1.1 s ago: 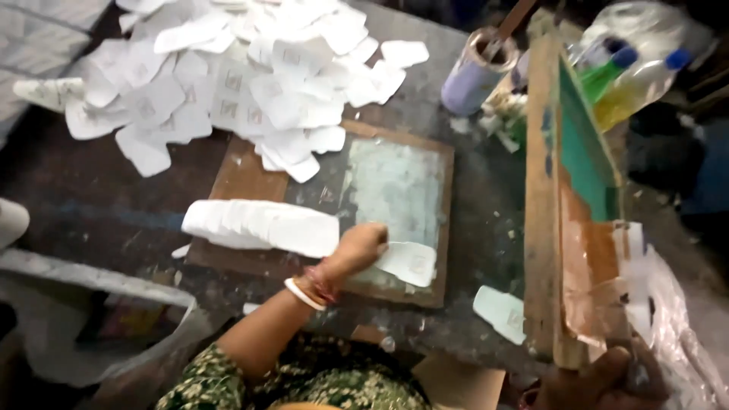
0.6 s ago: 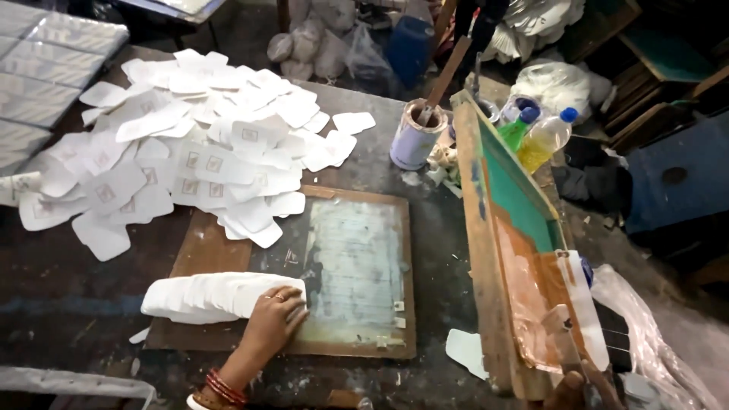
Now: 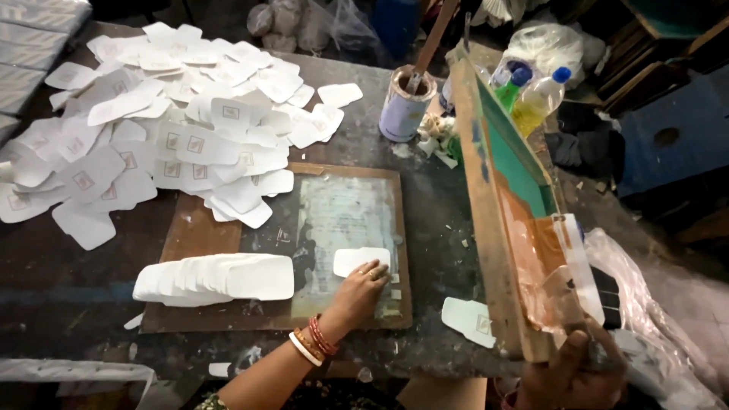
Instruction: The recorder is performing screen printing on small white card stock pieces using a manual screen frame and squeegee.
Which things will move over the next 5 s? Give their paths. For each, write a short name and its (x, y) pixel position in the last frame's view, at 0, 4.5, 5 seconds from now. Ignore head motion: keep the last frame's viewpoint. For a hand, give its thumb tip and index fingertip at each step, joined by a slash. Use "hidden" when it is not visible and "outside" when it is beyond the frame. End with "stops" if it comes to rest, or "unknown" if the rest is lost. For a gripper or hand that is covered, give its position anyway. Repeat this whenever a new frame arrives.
wooden screen printing frame with green mesh: (518, 207) (463, 248) (461, 253)
small squeegee: (560, 294) (440, 312) (440, 312)
white card piece: (361, 262) (334, 269) (334, 269)
left hand: (375, 290)/(386, 276) (357, 333)/(330, 315) (341, 313)/(338, 314)

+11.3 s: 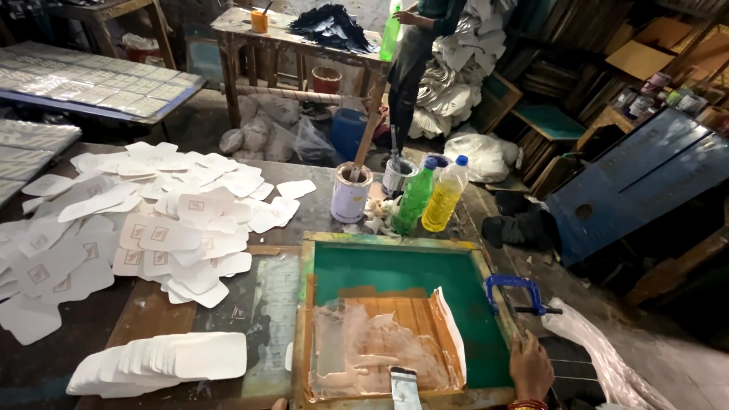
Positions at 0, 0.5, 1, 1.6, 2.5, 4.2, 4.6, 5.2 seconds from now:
wooden screen printing frame with green mesh: (404, 322) (405, 322) (411, 324) (407, 311) (397, 312) hidden (446, 261) (431, 258)
small squeegee: (404, 388) (404, 388) (404, 388) (418, 388) (347, 344) hidden (491, 326) (503, 338)
white card piece: hidden hidden hidden hidden hidden (261, 361) (309, 332) (298, 338)
right hand: (515, 335)/(529, 331) (515, 333)/(530, 330) (519, 335)/(533, 330) outside/(417, 392) (339, 352)/(331, 339) unknown

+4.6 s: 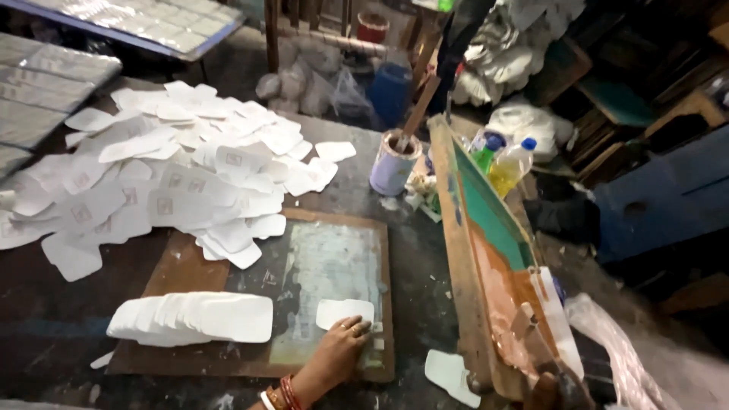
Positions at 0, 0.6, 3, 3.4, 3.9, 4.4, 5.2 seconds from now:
wooden screen printing frame with green mesh: (498, 256) (486, 253) hidden (472, 251) (444, 277) (435, 311) hidden
small squeegee: (530, 330) (555, 352) hidden (549, 334) (438, 357) (366, 318) hidden
white card piece: (345, 314) (337, 322) (165, 213) (165, 213) (165, 213) (165, 213) hidden
white card piece: hidden hidden (306, 311) (326, 320) (309, 323) (309, 323) (345, 334)
left hand: (357, 347)/(371, 333) (363, 372)/(375, 362) (339, 346)/(347, 333) (357, 364)/(367, 352) (350, 378)/(355, 377) outside/(306, 406) (337, 323)/(330, 313)
right hand: (518, 377)/(550, 381) (551, 376)/(559, 377) unknown

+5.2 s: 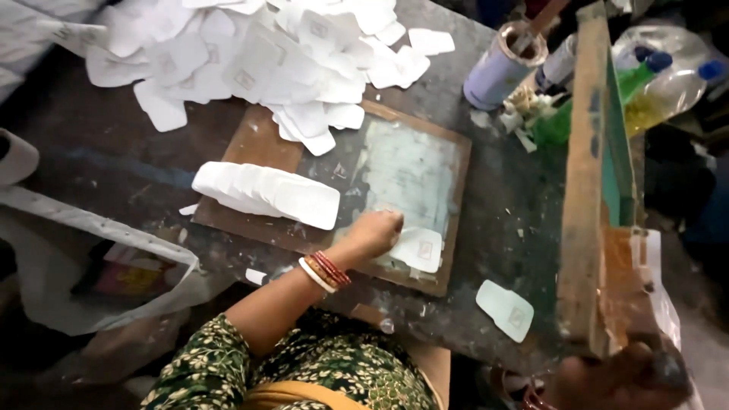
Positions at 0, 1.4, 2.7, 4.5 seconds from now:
wooden screen printing frame with green mesh: hidden (625, 215) (503, 249) (519, 249)
small squeegee: hidden (657, 319) (429, 282) hidden
white card piece: (412, 247) (278, 60) stops
white card piece: hidden (401, 235) (335, 96) (335, 96)
left hand: (396, 232)/(392, 220) (409, 272)/(425, 265) (375, 301)/(355, 289) (393, 280)/(392, 269)

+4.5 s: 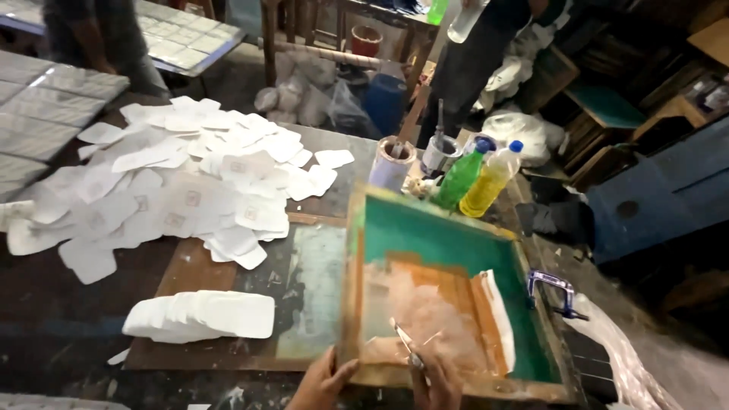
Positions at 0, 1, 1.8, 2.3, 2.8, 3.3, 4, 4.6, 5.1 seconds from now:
wooden screen printing frame with green mesh: (447, 296) (436, 308) (435, 302) (434, 304) (438, 287) (476, 243) (493, 239) (481, 253) (429, 302)
small squeegee: hidden (431, 379) (433, 370) (405, 352) (420, 361) (525, 320) (551, 317) (516, 323) (362, 307)
white card piece: hidden hidden hidden hidden hidden (235, 309) (348, 314) (327, 319) (327, 319)
left hand: (350, 365)/(348, 356) (339, 401)/(321, 381) (338, 400)/(320, 386) (333, 392)/(316, 379) (358, 390)/(352, 368) (270, 334)/(270, 320) (364, 353)/(374, 341) (377, 381)/(381, 376) (337, 408)/(312, 398)

